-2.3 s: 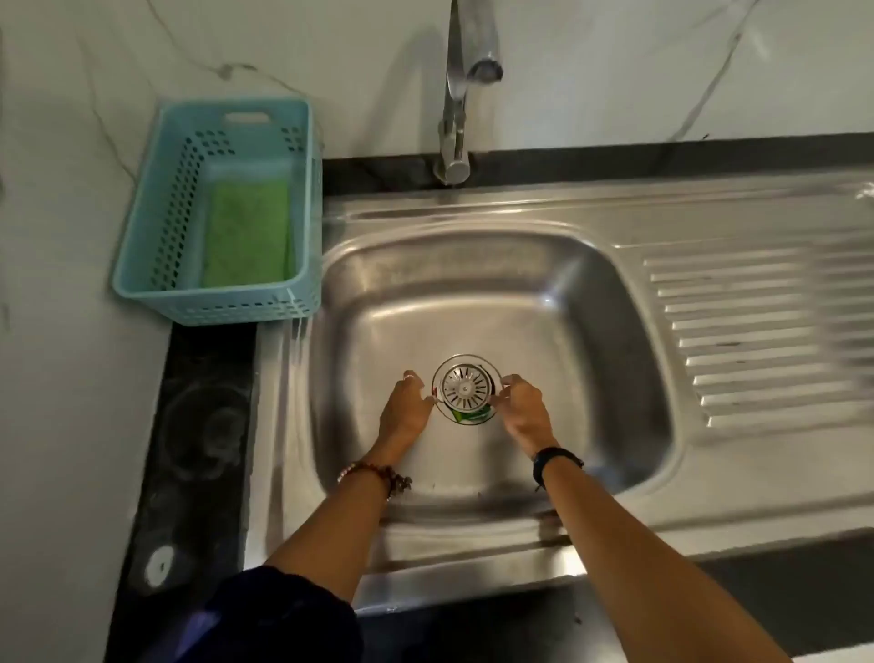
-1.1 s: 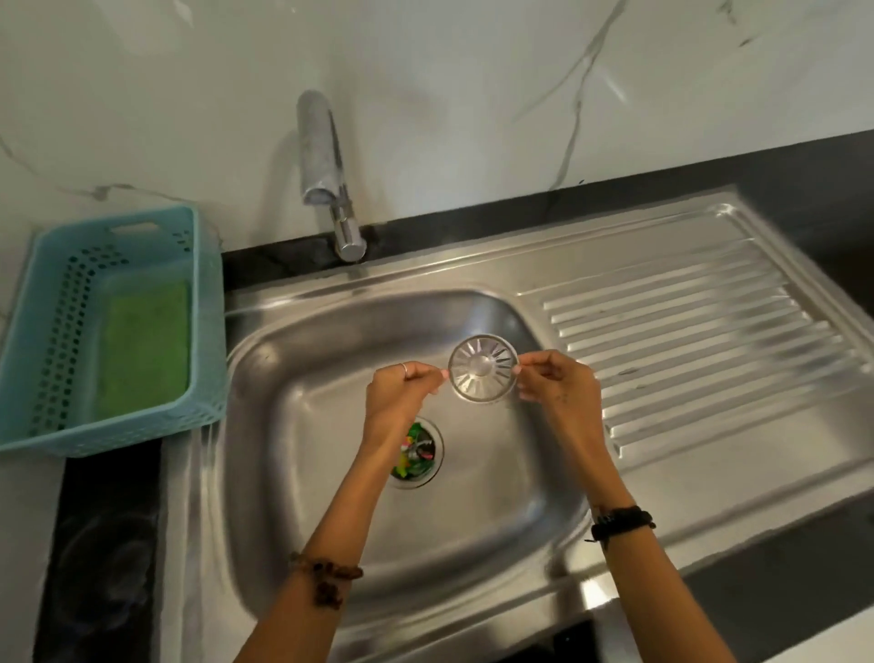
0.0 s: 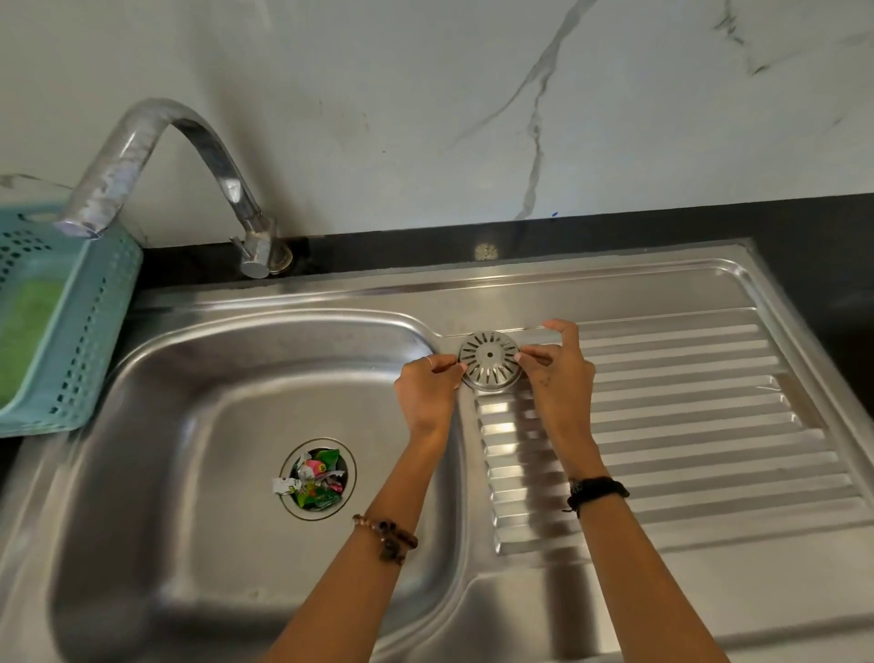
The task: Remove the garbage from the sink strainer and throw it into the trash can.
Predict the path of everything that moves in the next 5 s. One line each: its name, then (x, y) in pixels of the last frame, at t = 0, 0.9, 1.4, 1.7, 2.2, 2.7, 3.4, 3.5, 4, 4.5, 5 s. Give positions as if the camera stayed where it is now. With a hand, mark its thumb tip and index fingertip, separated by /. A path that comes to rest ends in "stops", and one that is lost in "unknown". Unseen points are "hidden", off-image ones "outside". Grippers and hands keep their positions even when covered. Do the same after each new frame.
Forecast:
green, orange and silver wrappers: (306, 488) (304, 494) (303, 492) (302, 488) (285, 488) (290, 487) outside outside outside outside outside
left hand: (461, 363)/(460, 359) (284, 491)/(287, 468) (278, 483)/(293, 483) (278, 494)/(298, 475) (253, 479)/(264, 479) (259, 490)/(264, 486) outside outside outside outside outside
right hand: (524, 353)/(544, 321) (327, 484)/(330, 465) (324, 472)/(324, 468) (332, 472)/(336, 466) (321, 489)/(322, 485) (316, 486)/(319, 483) outside outside outside outside outside

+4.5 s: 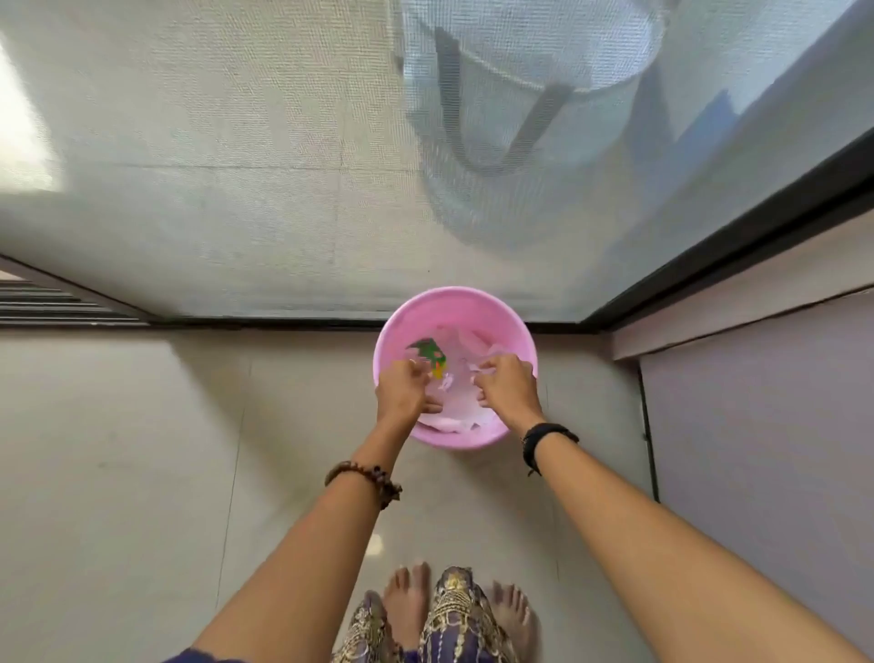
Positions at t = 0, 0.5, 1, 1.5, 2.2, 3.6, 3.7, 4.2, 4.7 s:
pink and white wrapper scraps: hidden hidden hidden outside hidden (451, 374) stops
left hand: (424, 377)/(435, 372) outside unknown

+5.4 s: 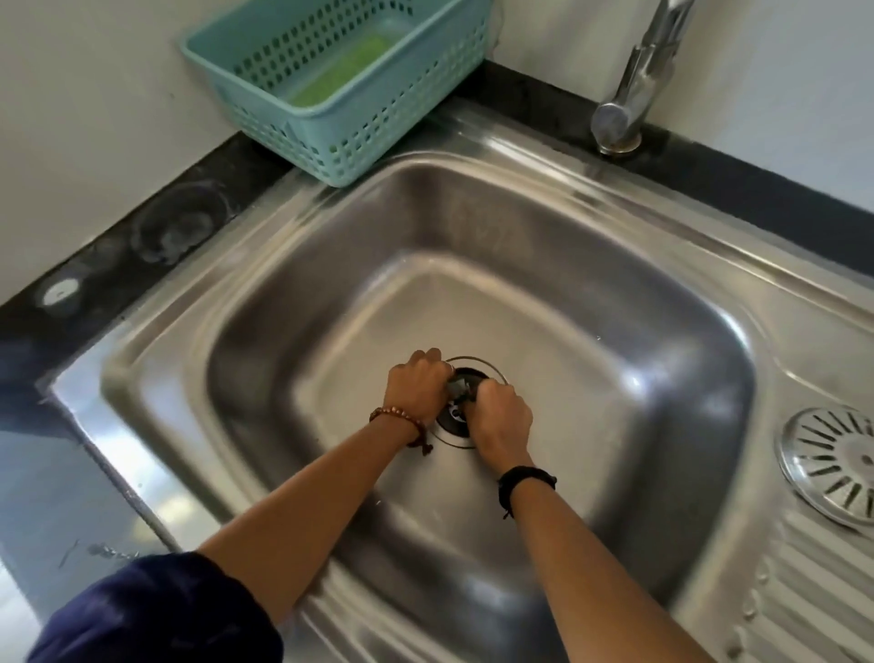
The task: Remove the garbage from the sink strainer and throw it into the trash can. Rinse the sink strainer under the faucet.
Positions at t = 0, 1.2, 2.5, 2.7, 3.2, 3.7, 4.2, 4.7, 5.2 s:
round metal sink strainer: (836, 462) (836, 462) (836, 462) (836, 462) (836, 462) (836, 462) (839, 457) (693, 429) (511, 215)
green and yellow wrapper scraps: (460, 390) outside (155, 603) (172, 600) (172, 600) hidden hidden hidden hidden
left hand: (452, 377)/(442, 377) outside outside outside outside (718, 584)/(756, 619) (792, 442)/(785, 435) (657, 418)/(656, 392) (466, 204)/(489, 192)
right hand: (477, 392)/(479, 395) outside outside outside outside (822, 616)/(801, 622) (793, 463)/outside (635, 438)/(754, 393) (638, 26)/(623, 103)

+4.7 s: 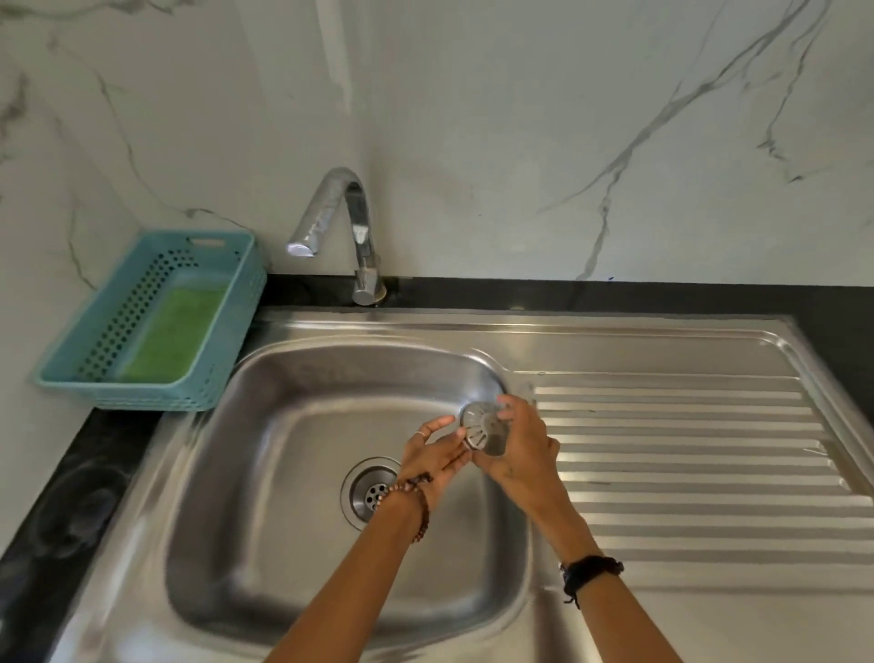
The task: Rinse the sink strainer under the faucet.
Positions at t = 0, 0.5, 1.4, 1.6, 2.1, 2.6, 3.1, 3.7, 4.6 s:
round metal sink strainer: (483, 427) (338, 373) (337, 380) (340, 394) (347, 400) (356, 399) (349, 402) (343, 395) (344, 422)
left hand: (465, 432)/(458, 420) (311, 382)/(320, 366) (327, 390)/(338, 377) (326, 392)/(336, 380) (330, 399)/(343, 385) (333, 399)/(349, 382) (335, 418)/(338, 409) (320, 408)/(335, 402) (325, 428)/(334, 423)
right hand: (461, 449)/(493, 395) (351, 266)/(365, 287) (316, 382)/(334, 349) (340, 374)/(341, 359) (340, 422)/(349, 397) (322, 416)/(325, 400) (360, 391)/(354, 393) (352, 388)/(348, 386) (354, 432)/(345, 422)

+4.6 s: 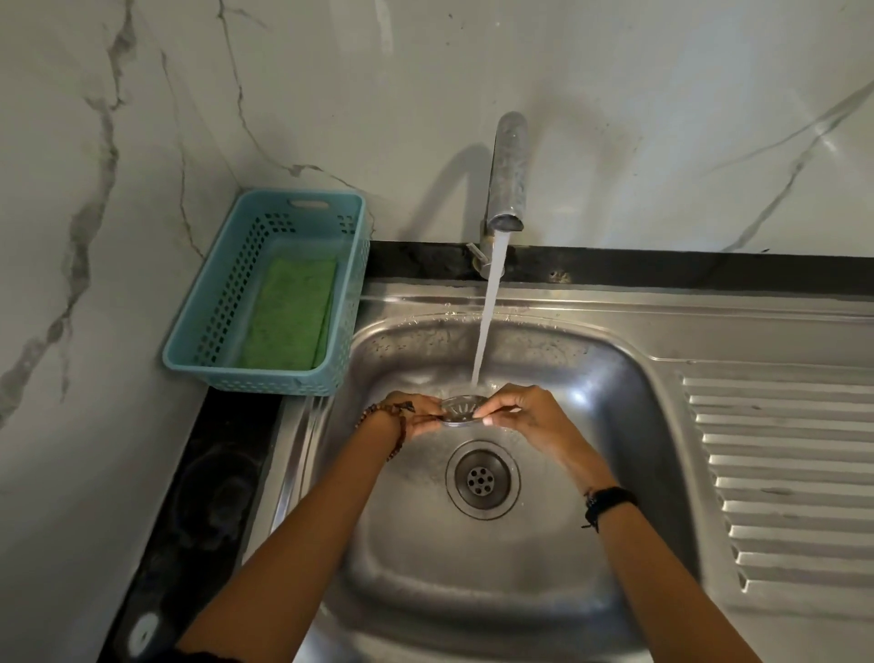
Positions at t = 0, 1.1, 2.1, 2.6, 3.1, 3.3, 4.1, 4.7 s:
round metal sink strainer: (464, 409) (463, 447) (481, 389) (479, 389) (486, 436) (494, 440) (488, 475) (479, 480)
left hand: (443, 414)/(446, 407) (446, 437)/(454, 420) (463, 402)/(458, 376) (462, 400)/(459, 375) (456, 425)/(455, 419) (467, 439)/(458, 441) (460, 472)/(468, 470) (446, 477)/(455, 472)
right hand: (484, 422)/(473, 411) (505, 418)/(492, 417) (476, 235)/(474, 252) (514, 256)/(507, 263) (510, 437)/(508, 431) (526, 440)/(523, 434) (512, 471)/(509, 461) (517, 475)/(505, 468)

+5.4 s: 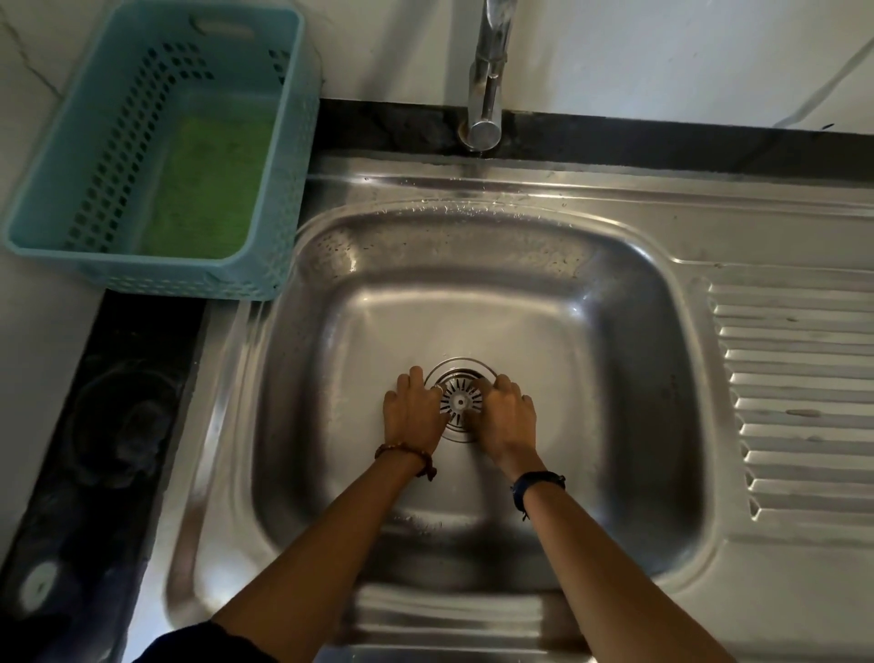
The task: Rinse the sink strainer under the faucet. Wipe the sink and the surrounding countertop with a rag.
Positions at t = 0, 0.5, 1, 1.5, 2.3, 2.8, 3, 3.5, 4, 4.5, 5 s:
green folded rag: (208, 187) (208, 187) (208, 187) (213, 173) (310, 121) (410, 242) (371, 161) (345, 227) (365, 225) (461, 208) (477, 216)
teal plastic basket: (178, 153) (178, 153) (178, 153) (178, 153) (178, 153) (178, 153) (163, 145) (153, 129) (157, 132) (166, 144) (165, 152)
left hand: (446, 404)/(437, 387) (408, 347)/(412, 337) (113, 100)/(137, 119) (212, 192)/(200, 198) (300, 107)/(279, 70) (280, 289)/(233, 221) (265, 239)/(264, 268) (246, 211)/(245, 231) (247, 214)/(246, 235) (256, 235)/(252, 254) (384, 296)/(375, 208)
right hand: (472, 397)/(473, 375) (407, 342)/(409, 336) (118, 78)/(143, 82) (231, 154)/(259, 134) outside/(251, 23) (386, 230)/(380, 230) (360, 172)/(398, 96) (244, 210)/(285, 191) (334, 277)/(292, 215) (457, 237)/(424, 150) (468, 240)/(461, 159)

